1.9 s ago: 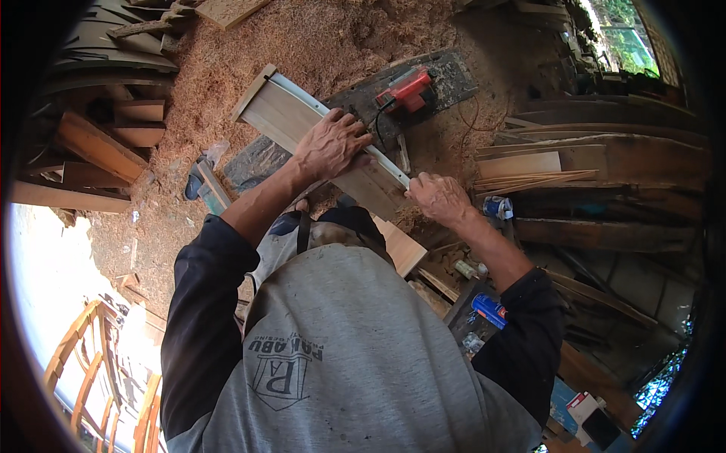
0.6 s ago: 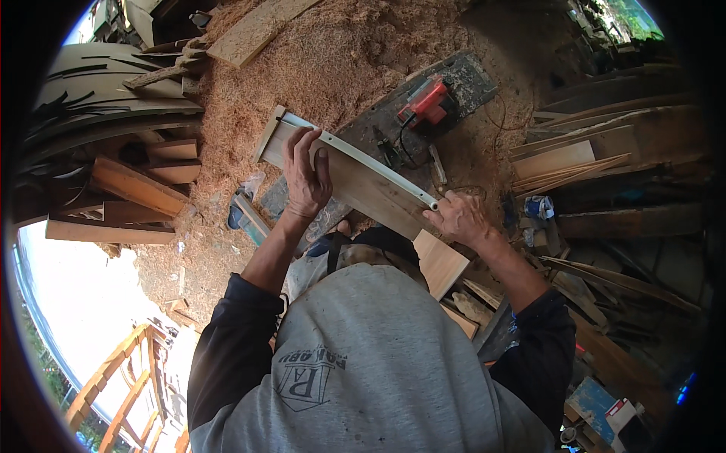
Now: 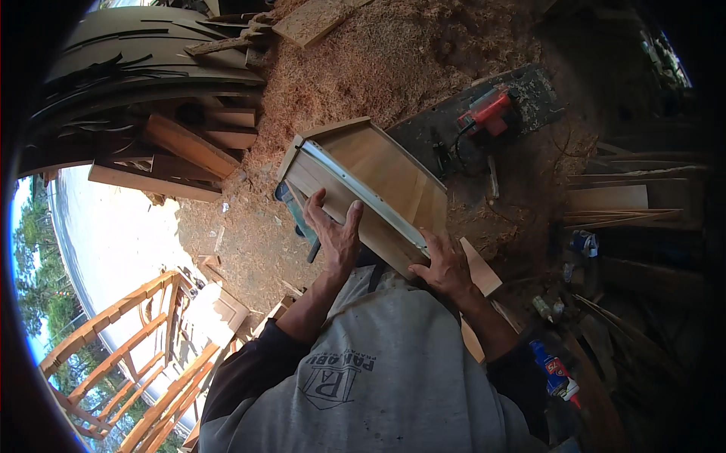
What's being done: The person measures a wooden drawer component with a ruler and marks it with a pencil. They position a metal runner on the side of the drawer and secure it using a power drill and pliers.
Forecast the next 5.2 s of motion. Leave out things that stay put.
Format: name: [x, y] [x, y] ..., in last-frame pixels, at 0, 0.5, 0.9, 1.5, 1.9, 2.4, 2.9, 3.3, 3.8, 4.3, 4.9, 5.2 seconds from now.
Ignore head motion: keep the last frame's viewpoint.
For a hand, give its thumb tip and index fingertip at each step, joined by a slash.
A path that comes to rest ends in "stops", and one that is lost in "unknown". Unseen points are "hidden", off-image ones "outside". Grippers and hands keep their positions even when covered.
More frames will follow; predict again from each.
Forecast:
wooden drawer: [369, 195] [363, 208] [362, 200] [392, 166] [395, 162] stops
white metal drawer runner: [365, 195] [340, 241] [325, 245] [343, 194] [348, 193] stops
green cordless drill: hidden hidden hidden hidden hidden hidden hidden hidden [225, 423] [225, 423] [236, 426] [241, 428]
left hand: [360, 205]/[324, 191] [335, 214]/[283, 217] [322, 227]/[298, 212] [344, 180]/[338, 169] [349, 184]/[348, 177] [338, 204]/[328, 198] [347, 334]/[342, 334] [346, 346]/[346, 344] [353, 367]/[357, 366] [323, 345]/[329, 339] [261, 222]/[265, 210] [254, 265]/[264, 254]
right hand: [414, 268]/[424, 229] [420, 220]/[410, 228] [411, 226]/[404, 219] [448, 194]/[436, 196] [456, 192]/[445, 194] [445, 207]/[442, 216] [427, 229]/[440, 232] [356, 253]/[361, 244] [223, 372]/[225, 369] [240, 415]/[242, 415] [248, 415]/[249, 420] [258, 419]/[259, 424]

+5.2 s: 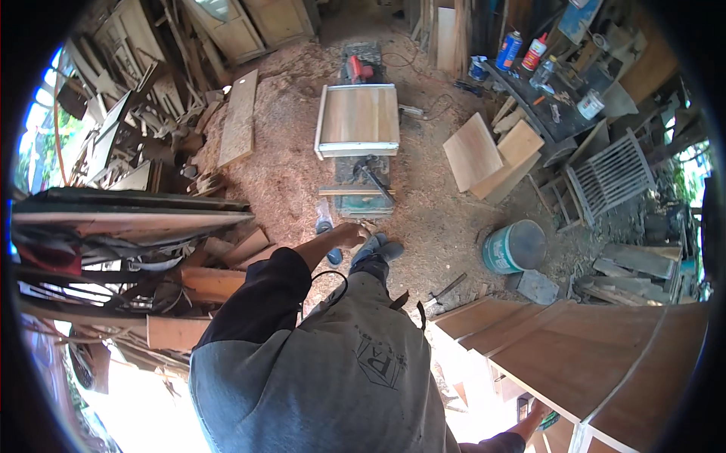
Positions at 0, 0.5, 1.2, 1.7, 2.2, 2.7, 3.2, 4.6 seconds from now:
green cordless drill: [549, 420] hidden hidden [470, 143] [434, 126] [413, 117] [401, 120] [401, 123]
left hand: [364, 242]/[361, 235] [314, 279]/[305, 277] [377, 188]/[372, 187] [355, 239]/[351, 248] [397, 167]/[393, 170] [412, 156]/[407, 155] [411, 168]/[407, 168] [396, 157]/[396, 156]
right hand: [545, 388]/[553, 392] [510, 314]/[522, 314] [441, 200]/[448, 195] [445, 157]/[447, 154] [440, 142]/[441, 137] [430, 126]/[418, 125] [416, 132]/[397, 125] [418, 130]/[396, 126]

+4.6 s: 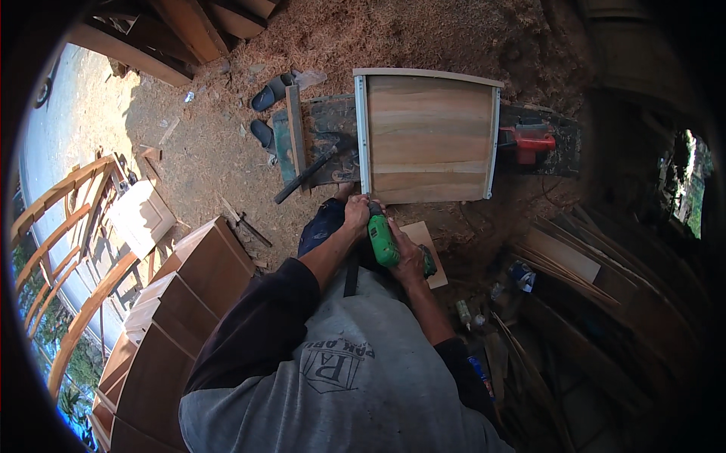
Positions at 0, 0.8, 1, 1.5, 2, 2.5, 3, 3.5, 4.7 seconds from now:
right hand: [383, 250]/[392, 218] [381, 240]/[392, 205] [381, 241]/[393, 208] [375, 242]/[391, 208] [378, 244]/[393, 211] [375, 246]/[392, 212] [380, 242]/[395, 211] [385, 241]/[391, 204] [383, 247]/[391, 211]

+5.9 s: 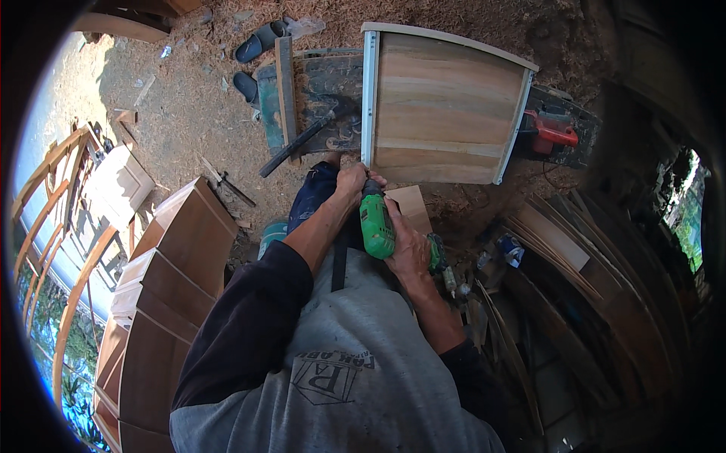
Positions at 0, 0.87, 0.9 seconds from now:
green cordless drill: [375, 223] [419, 209] [420, 207]
left hand: [364, 167]/[373, 173] [402, 135]/[411, 142] [399, 133]/[408, 142]
right hand: [378, 242]/[390, 196] [409, 220]/[452, 185] [408, 218]/[452, 182]

